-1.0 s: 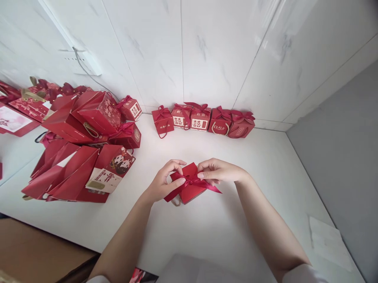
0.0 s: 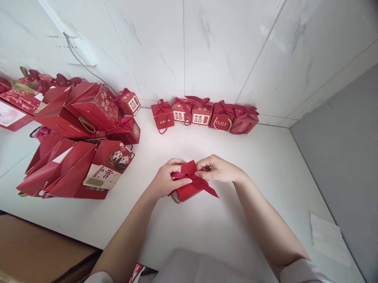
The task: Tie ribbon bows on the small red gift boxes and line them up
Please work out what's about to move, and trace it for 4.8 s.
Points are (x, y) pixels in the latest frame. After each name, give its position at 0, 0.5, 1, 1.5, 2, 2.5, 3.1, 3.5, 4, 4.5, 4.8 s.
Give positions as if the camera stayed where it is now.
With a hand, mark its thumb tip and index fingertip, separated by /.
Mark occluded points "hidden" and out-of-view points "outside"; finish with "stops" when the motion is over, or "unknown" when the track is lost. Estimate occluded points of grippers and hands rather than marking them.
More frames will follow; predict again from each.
small red gift box with ribbon bow and rope handles: (188, 182) (182, 174) (181, 173) (180, 177) (181, 178) (181, 177) (181, 179) (179, 174) (181, 173) (178, 169) (178, 168)
left hand: (191, 181)/(182, 182) (180, 164)/(176, 173) (183, 169)/(174, 174) (182, 173)/(169, 177) (182, 173)/(169, 177) (183, 174)/(168, 176) (183, 174)/(170, 178) (172, 161)/(176, 169) (169, 159)/(176, 164) (176, 164)/(166, 173) (175, 164)/(168, 171)
right hand: (197, 175)/(204, 178) (199, 164)/(208, 177) (198, 179)/(207, 184) (211, 149)/(209, 157) (208, 151)/(207, 153) (208, 151)/(208, 153) (207, 151)/(207, 154) (210, 145)/(210, 144) (165, 221)/(158, 194) (169, 201)/(163, 191) (174, 196)/(163, 193)

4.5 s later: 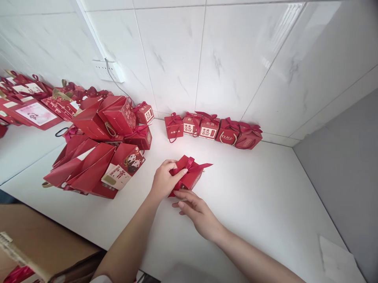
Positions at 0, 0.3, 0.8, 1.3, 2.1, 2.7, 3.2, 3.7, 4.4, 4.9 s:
small red gift box with ribbon bow and rope handles: (187, 174) (188, 173) (188, 175) (189, 184) (189, 185) (189, 186) (192, 188) (192, 191) (195, 194) (197, 194)
left hand: (186, 169)/(176, 177) (185, 169)/(178, 175) (185, 170)/(176, 176) (188, 172)/(181, 180) (174, 165)/(175, 160) (180, 184)/(171, 188) (181, 186)/(171, 191) (176, 193)/(167, 199) (192, 193)/(189, 187) (195, 198)/(187, 197)
right hand: (179, 202)/(173, 193) (184, 197)/(173, 194) (182, 202)/(171, 204) (210, 174)/(216, 192) (216, 189)/(212, 191) (199, 184)/(204, 184) (201, 183)/(207, 190) (202, 186)/(205, 191) (206, 191)/(206, 195) (206, 188)/(213, 194)

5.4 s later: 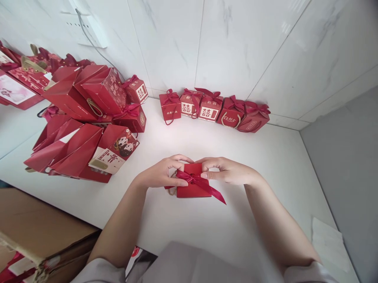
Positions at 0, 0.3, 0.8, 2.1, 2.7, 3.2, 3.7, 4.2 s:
small red gift box with ribbon bow and rope handles: (194, 180) (194, 180) (192, 178) (187, 179) stops
left hand: (188, 183)/(182, 183) (197, 178)/(182, 181) (191, 175)/(179, 182) (185, 166)/(181, 176) (158, 145)/(159, 141) (173, 158)/(175, 161) stops
right hand: (202, 176)/(210, 181) (204, 174)/(208, 182) (203, 173)/(208, 181) (199, 170)/(200, 179) (204, 152)/(200, 155) (205, 155)/(203, 158) stops

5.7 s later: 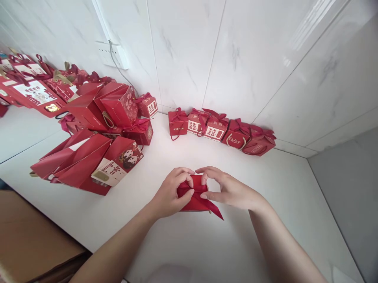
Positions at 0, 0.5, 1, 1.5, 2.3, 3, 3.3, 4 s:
left hand: (191, 189)/(193, 189) (188, 190)/(191, 189) (188, 188)/(190, 189) (181, 179)/(179, 175) (186, 186)/(177, 184) (184, 183)/(172, 189) (183, 180)/(173, 192) (179, 179)/(171, 189)
right hand: (204, 195)/(207, 189) (202, 188)/(207, 197) (202, 186)/(206, 196) (204, 184)/(201, 183) (208, 195)/(218, 205) (209, 196)/(218, 205) (209, 196)/(220, 204) (207, 185)/(215, 197)

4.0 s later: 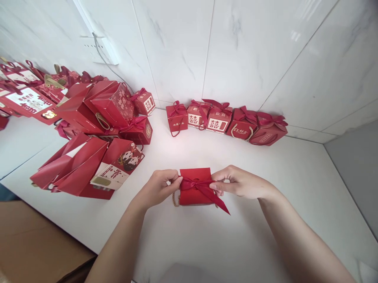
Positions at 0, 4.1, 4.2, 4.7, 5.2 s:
small red gift box with ribbon bow and rope handles: (196, 186) (195, 210) (195, 210) (192, 208) (184, 197)
left hand: (181, 178)/(173, 190) (181, 170)/(182, 169) (176, 165)/(174, 169) (181, 205)/(171, 208) (166, 196)/(170, 192)

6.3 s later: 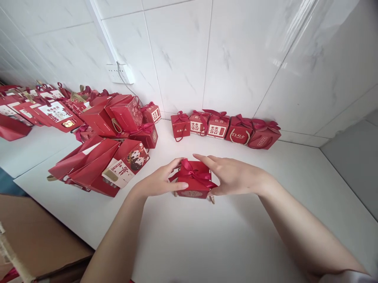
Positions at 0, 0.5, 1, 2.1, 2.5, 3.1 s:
small red gift box with ribbon bow and rope handles: (194, 178) (192, 169) (190, 175) (189, 157) (188, 159) (178, 160)
left hand: (190, 185)/(192, 161) (185, 185)/(183, 153) (183, 188)/(183, 153) (176, 152)/(181, 149) (176, 155)/(181, 151) (152, 145)/(160, 141)
right hand: (211, 192)/(195, 155) (213, 181)/(192, 151) (204, 187)/(194, 149) (199, 159)/(201, 144) (199, 162)/(199, 147) (211, 153)/(203, 147)

